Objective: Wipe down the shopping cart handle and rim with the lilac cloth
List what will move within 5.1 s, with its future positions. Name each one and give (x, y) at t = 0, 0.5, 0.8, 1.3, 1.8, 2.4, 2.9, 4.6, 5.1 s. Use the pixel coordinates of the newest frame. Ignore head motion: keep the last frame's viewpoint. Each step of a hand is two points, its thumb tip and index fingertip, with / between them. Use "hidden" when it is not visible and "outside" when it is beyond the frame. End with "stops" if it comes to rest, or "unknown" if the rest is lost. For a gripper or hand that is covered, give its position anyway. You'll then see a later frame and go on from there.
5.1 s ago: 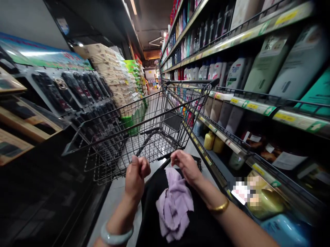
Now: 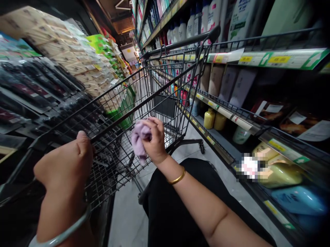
lilac cloth: (140, 139) (137, 145) (134, 141) (132, 125) (133, 119) (151, 114) (160, 103) hidden (161, 101)
black wire shopping cart: (131, 127) (129, 123) (128, 121) (126, 117) (127, 119) (133, 116) (132, 112) (132, 117) (132, 117)
right hand: (141, 136)/(137, 125) (138, 137)/(133, 130) (139, 135)/(133, 128) (135, 124)/(130, 114) (136, 120)/(132, 109) (151, 110)/(152, 106) (158, 104)/(159, 96) unknown

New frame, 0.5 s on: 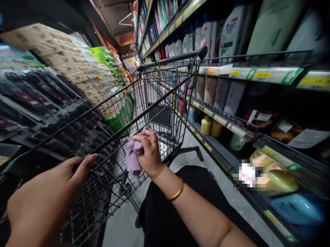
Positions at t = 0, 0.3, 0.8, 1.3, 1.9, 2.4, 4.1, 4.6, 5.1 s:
lilac cloth: (135, 152) (131, 149) (131, 132) (132, 126) (149, 121) (158, 111) hidden (159, 110) (161, 118)
black wire shopping cart: (128, 131) (127, 129) (125, 125) (126, 126) (132, 124) (131, 120) (131, 124) stops
right hand: (136, 144)/(131, 137) (137, 142)/(131, 135) (134, 131)/(129, 121) (134, 127)/(131, 117) (149, 117)/(150, 114) (156, 112)/(157, 105) unknown

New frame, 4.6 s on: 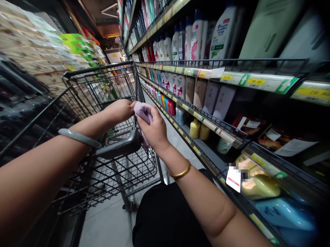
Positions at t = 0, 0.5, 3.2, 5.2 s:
lilac cloth: (143, 115) (147, 125) (143, 122) (149, 124)
black wire shopping cart: (106, 134) (105, 133) (104, 123) (107, 114)
left hand: (139, 104)/(132, 116) (138, 104)/(131, 116) (135, 132)/(118, 146) (130, 117)/(122, 125)
right hand: (139, 117)/(142, 108) (142, 120)/(144, 112) (143, 124)/(147, 115) (155, 125)/(155, 114)

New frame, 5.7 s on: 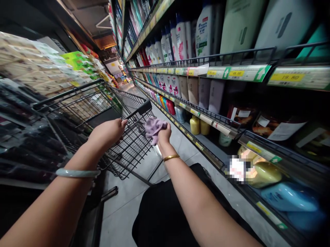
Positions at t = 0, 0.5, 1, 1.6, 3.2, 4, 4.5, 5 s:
lilac cloth: (154, 128) (156, 129) (160, 129) (153, 120) (164, 124) (165, 128) (145, 129) (145, 130)
black wire shopping cart: (106, 123) (106, 124) (109, 123) (112, 124) (118, 121) (111, 130) (101, 132) (99, 133)
left hand: (128, 122)/(123, 132) (133, 119)/(128, 129) (142, 115)/(136, 125) (145, 115)/(140, 123) (124, 126)/(124, 133) (122, 134)/(117, 145) (128, 130)/(124, 142) (132, 126)/(128, 137)
right hand: (158, 127)/(159, 119) (159, 125)/(159, 117) (159, 120)/(159, 117) (145, 125)/(153, 114) (161, 122)/(164, 113) (161, 125)/(164, 118) (145, 130)/(148, 117) (147, 134)/(147, 122)

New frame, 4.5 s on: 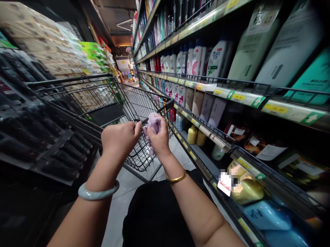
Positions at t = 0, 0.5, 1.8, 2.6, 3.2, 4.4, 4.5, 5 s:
lilac cloth: (153, 126) (153, 127) (163, 135) (163, 116) (163, 122) (162, 120) (164, 122) (168, 128)
black wire shopping cart: (116, 120) (113, 120) (118, 114) (116, 112) (121, 111) (118, 111) (118, 111) (121, 111)
left hand: (139, 123)/(132, 135) (143, 121)/(136, 131) (138, 117)/(138, 131) (145, 113)/(146, 126) (148, 113)/(150, 123) (146, 118)/(150, 121) stops
right hand: (153, 127)/(157, 116) (153, 131)/(156, 120) (162, 132)/(164, 125) (159, 122)/(162, 112) (161, 124)/(164, 114) (160, 125)/(162, 114) (163, 125)/(166, 116) (167, 125)/(170, 120)

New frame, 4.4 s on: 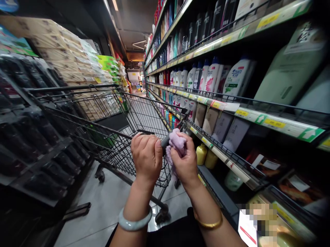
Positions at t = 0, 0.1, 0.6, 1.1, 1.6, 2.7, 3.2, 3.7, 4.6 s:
lilac cloth: (176, 143) (177, 144) (180, 150) (178, 150) (178, 148) (181, 152) (180, 152) (180, 152) hidden
black wire shopping cart: (124, 130) (124, 130) (128, 130) (131, 130) (131, 131) (128, 133) (127, 133) (125, 133) (113, 140)
left hand: (157, 142)/(161, 145) (157, 141)/(161, 145) (158, 142)/(162, 145) (157, 141)/(161, 145) (165, 141)/(165, 142) (157, 144)/(158, 138) (153, 142)/(150, 136) (156, 140)/(152, 141) (174, 142)/(168, 143)
right hand: (172, 148)/(176, 135) (176, 148)/(179, 137) (179, 147)/(182, 140) (175, 146)/(180, 136) (177, 148)/(178, 138) (179, 150)/(180, 141) stops

